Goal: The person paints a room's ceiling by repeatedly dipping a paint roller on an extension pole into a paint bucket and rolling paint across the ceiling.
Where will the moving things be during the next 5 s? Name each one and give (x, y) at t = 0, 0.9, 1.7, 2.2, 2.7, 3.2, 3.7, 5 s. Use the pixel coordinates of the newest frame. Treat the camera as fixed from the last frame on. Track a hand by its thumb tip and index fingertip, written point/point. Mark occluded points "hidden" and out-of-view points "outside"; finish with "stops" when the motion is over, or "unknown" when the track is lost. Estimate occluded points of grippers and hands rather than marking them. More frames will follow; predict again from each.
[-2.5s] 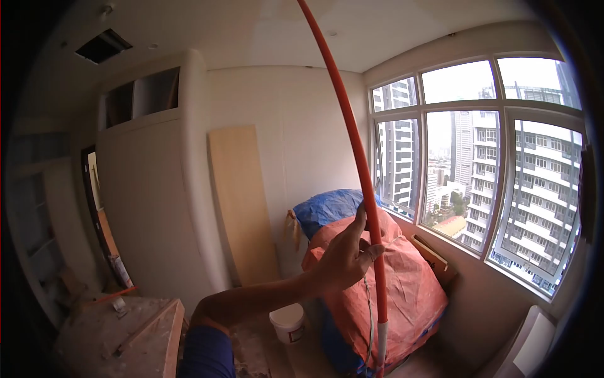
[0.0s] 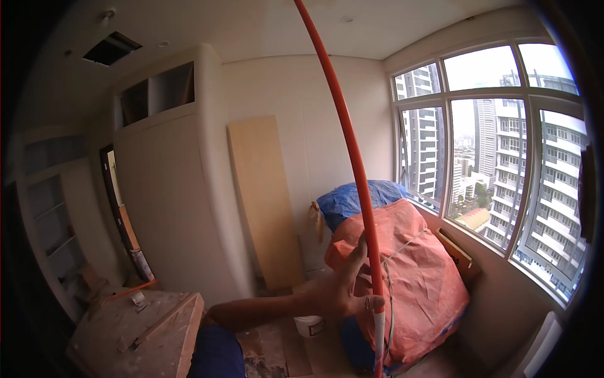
paint roller on orange extension pole: hidden (321, 157) (365, 178) (388, 197) (378, 185) (361, 165) (360, 170) (385, 189)

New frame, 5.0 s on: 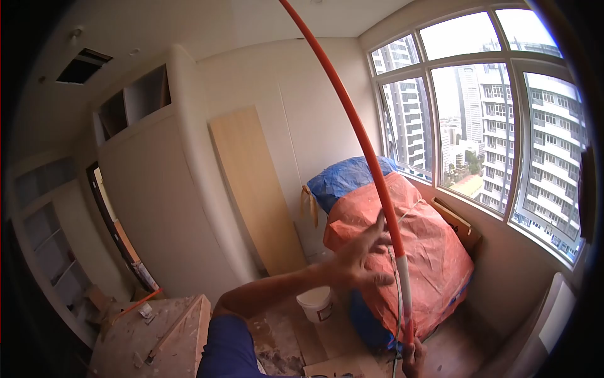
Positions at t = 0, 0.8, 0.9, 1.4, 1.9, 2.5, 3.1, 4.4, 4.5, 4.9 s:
paint roller on orange extension pole: (372, 161) (327, 136) (334, 143) (387, 146) (415, 161) (390, 152) (352, 130) (415, 164) (408, 163) (373, 157)
left hand: (392, 282)/(383, 209) (335, 148)/(336, 139) (345, 168)/(344, 149) (401, 302)/(401, 226) (428, 334)/(427, 251) (415, 235)/(402, 184) (357, 138)/(360, 132) (432, 329)/(433, 251) (429, 319)/(424, 244) (397, 234)/(383, 185)
right hand: (410, 343)/(406, 347) (376, 265)/(374, 278) (381, 278)/(379, 291) (410, 346)/(408, 338) (422, 362)/(418, 356) (424, 315)/(422, 322) (398, 254)/(397, 264) (430, 357)/(426, 352) (426, 356)/(423, 350) (413, 322)/(411, 328)

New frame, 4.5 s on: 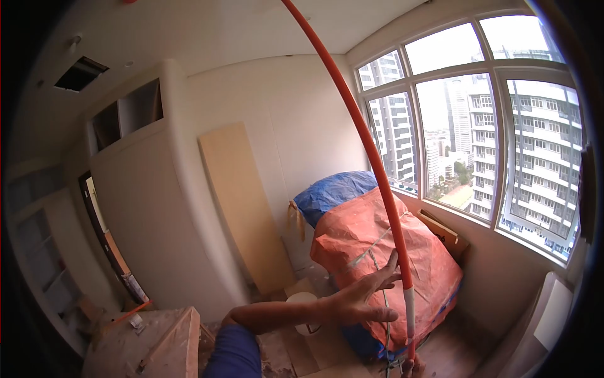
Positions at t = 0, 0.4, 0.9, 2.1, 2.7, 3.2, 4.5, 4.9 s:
paint roller on orange extension pole: (380, 176) (348, 171) (314, 152) (380, 179) (342, 177) (312, 160) (304, 220) (297, 259)
left hand: (397, 318)/(393, 250) (364, 241)/(355, 197) (316, 159)/(322, 152) (377, 339)/(397, 263) (353, 271)/(356, 214) (304, 169)/(314, 157) (285, 212)/(292, 204) (292, 256)/(293, 254)
right hand: (411, 360)/(408, 355) (394, 327)/(393, 334) (370, 273)/(370, 284) (411, 367)/(405, 369) (394, 343)/(391, 346) (367, 285)/(366, 294) (429, 353)/(434, 358) (458, 335)/(467, 339)

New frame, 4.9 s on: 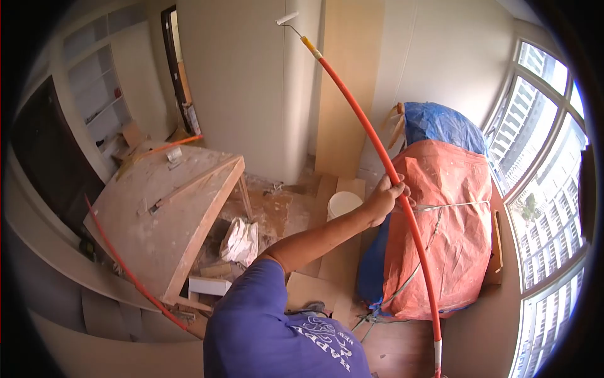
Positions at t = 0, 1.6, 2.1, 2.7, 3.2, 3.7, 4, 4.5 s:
paint roller on orange extension pole: (396, 181) (401, 238) (404, 231) (406, 215) (408, 219) (407, 221) (406, 225) (406, 229)
left hand: (404, 182)/(404, 178) (397, 238)/(400, 243) (391, 224)/(393, 227) (392, 217)/(394, 220) (392, 224)/(393, 226) stops
right hand: (440, 370)/outside (536, 327)/(535, 348) (528, 319)/(532, 323) (513, 262)/(513, 278) (506, 259)/(508, 263) (496, 261)/(497, 266) (503, 271)/(504, 276) (497, 284)/(496, 288)

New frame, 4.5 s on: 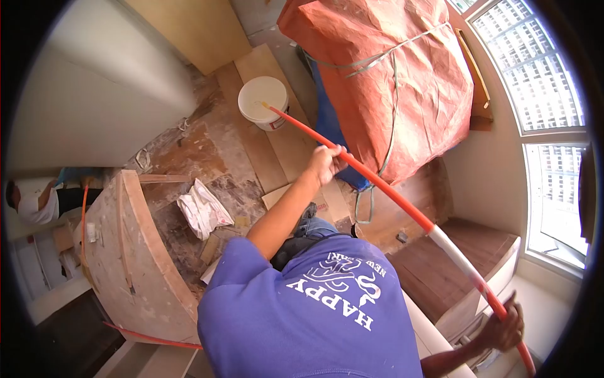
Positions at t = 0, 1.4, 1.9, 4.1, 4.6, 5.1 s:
paint roller on orange extension pole: (368, 174) (444, 230) (460, 256) hidden hidden hidden
left hand: (339, 145)/(341, 147) (399, 182)/(398, 184) (422, 219)/(431, 219) unknown
right hand: (515, 293)/(510, 309) (517, 277)/(515, 284) (531, 300)/(528, 306) unknown

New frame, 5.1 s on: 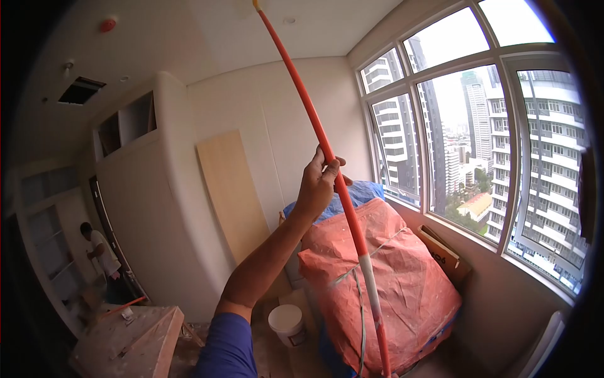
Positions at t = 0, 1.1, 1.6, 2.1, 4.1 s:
paint roller on orange extension pole: (337, 176) hidden hidden hidden (369, 191)

